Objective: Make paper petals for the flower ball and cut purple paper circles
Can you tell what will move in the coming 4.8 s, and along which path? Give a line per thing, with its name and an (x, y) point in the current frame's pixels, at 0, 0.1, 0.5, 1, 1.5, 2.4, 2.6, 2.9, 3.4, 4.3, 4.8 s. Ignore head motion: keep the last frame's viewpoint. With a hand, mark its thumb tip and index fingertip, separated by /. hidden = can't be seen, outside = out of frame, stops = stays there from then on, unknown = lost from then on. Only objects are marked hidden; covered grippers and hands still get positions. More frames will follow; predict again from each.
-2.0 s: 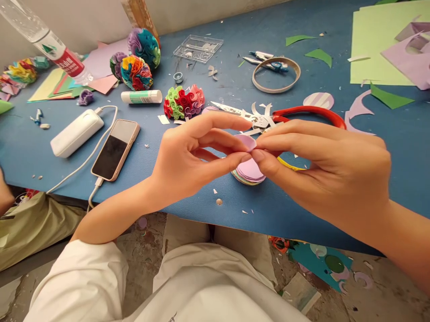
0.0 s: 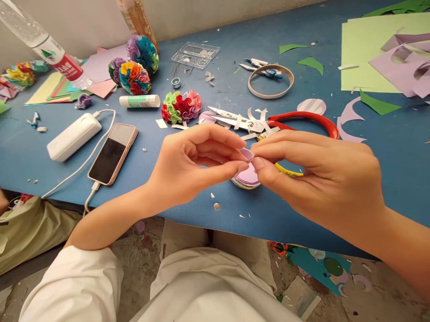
left hand: (251, 165)/(241, 148) (251, 164)/(241, 147) (250, 155)/(243, 143) (249, 159)/(240, 148) (242, 161)/(249, 154) (242, 165)/(251, 165) (244, 166)/(251, 167) (247, 160)/(244, 157) (249, 161)/(245, 155) stops
right hand: (254, 154)/(249, 168) (255, 153)/(250, 168) (249, 152)/(244, 145) (253, 149)/(245, 158) (251, 155)/(241, 164) (253, 155)/(246, 168) (255, 156)/(253, 169) (255, 153)/(251, 163) (254, 152)/(243, 160) stops

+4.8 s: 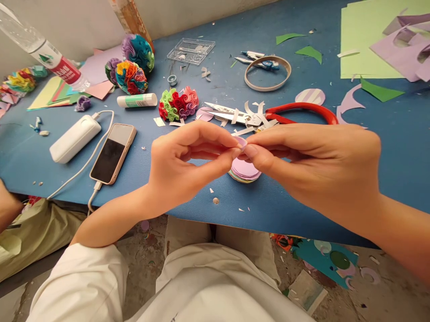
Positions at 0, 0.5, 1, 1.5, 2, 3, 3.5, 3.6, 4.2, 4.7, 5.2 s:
purple paper circle: (241, 145) (240, 155) (241, 144) (242, 146) (244, 148) (241, 144) (238, 131) (237, 127) (244, 130) (241, 140) (241, 139)
white tape backing strip: hidden (234, 166) hidden hidden hidden hidden (253, 134) (261, 127) hidden hidden hidden
white tape backing strip: hidden hidden hidden hidden hidden hidden hidden hidden (246, 130) (243, 140) (241, 140)
left hand: (243, 149)/(237, 145) (246, 144)/(235, 139) (253, 151)/(240, 146) (250, 157)/(243, 154) (252, 157)/(245, 152) (236, 156)/(248, 159) (248, 143)/(232, 141) (246, 136)/(226, 136) (235, 126)/(213, 112) (235, 129)/(217, 120) (226, 137)/(231, 137)
right hand: (244, 142)/(239, 154) (244, 147)/(243, 144) (248, 142)/(238, 151) (247, 147)/(233, 159) (250, 145)/(242, 158) (246, 144)/(247, 155) (254, 131)/(264, 135) (257, 127)/(270, 128) (255, 122)/(253, 124) (248, 143)/(253, 137) (248, 135)/(247, 137)

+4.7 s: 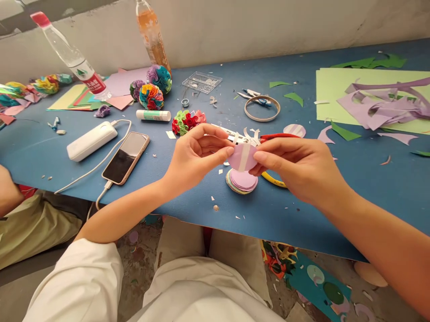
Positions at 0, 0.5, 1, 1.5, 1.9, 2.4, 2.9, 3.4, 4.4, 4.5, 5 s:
left hand: (239, 149)/(225, 141) (232, 154)/(236, 154) (239, 161)/(246, 164) (235, 158)/(241, 164) (236, 155)/(242, 160) (234, 158)/(237, 163) (236, 160)/(242, 164) (233, 161)/(238, 169) (251, 157)/(237, 153) (254, 160)/(237, 154) (247, 159)/(240, 152)
right hand: (247, 160)/(251, 156) (248, 154)/(247, 156) (248, 160)/(237, 164) (248, 157)/(238, 161) (247, 158)/(233, 162) (244, 162)/(230, 165) (244, 161)/(232, 163) (242, 161)/(231, 165) (245, 159)/(237, 162) stops

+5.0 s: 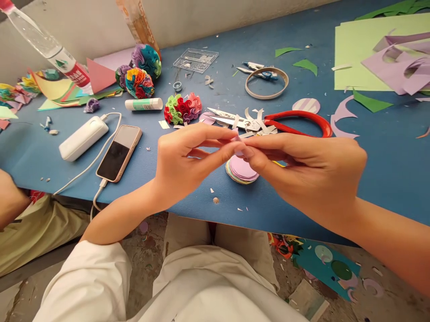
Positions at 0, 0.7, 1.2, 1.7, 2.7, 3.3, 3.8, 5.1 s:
purple paper circle: (238, 143) (236, 147) (250, 123) (237, 131) (241, 159) (244, 161) stops
white tape backing strip: hidden (234, 136) (228, 131) (201, 136) hidden hidden hidden hidden
left hand: (245, 144)/(238, 136) (230, 140)/(233, 146) (219, 122)/(215, 133) (199, 121)/(195, 127) (234, 167)/(233, 167) (233, 159)/(228, 165) (233, 158)/(227, 167) (237, 167)/(244, 172)
right hand: (246, 145)/(232, 148) (241, 149)/(231, 149) (259, 123)/(262, 123) (253, 127)/(247, 124) (269, 177)/(253, 183) (269, 174)/(254, 178) (264, 176)/(248, 182) (253, 161)/(250, 154)

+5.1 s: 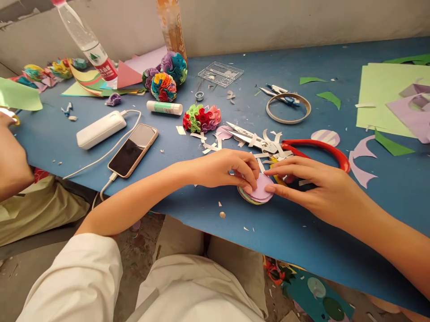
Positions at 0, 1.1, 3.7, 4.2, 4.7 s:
smartphone in pink case: (133, 150) (133, 150) (141, 145) (160, 166) (165, 193)
white charging cable: (114, 148) (114, 148) (79, 150) (66, 158) (73, 159)
left hand: (250, 187)/(256, 193) (254, 186)/(263, 191) (122, 136)/(129, 138) (127, 158)/(145, 158) (147, 157)/(178, 168)
right hand: (267, 184)/(265, 176) (283, 183)/(265, 184) unknown

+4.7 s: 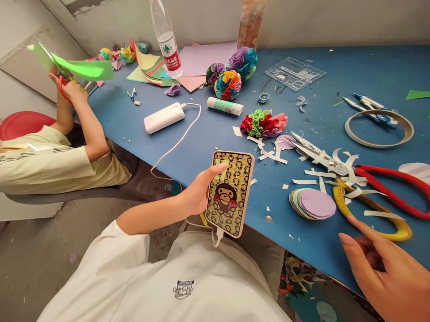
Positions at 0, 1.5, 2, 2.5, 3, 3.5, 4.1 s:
smartphone in pink case: (229, 193) (244, 211) (248, 192) (249, 191) (243, 202) (244, 202) (249, 199)
white charging cable: (168, 153) (171, 158) (174, 161) (176, 161) (175, 162) stops
left hand: (226, 163)/(241, 174) (243, 217)/(249, 202) (240, 209)/(242, 182) (243, 212)/(241, 183) (239, 188)/(250, 187) (230, 169)/(259, 186) (230, 167)/(265, 191)

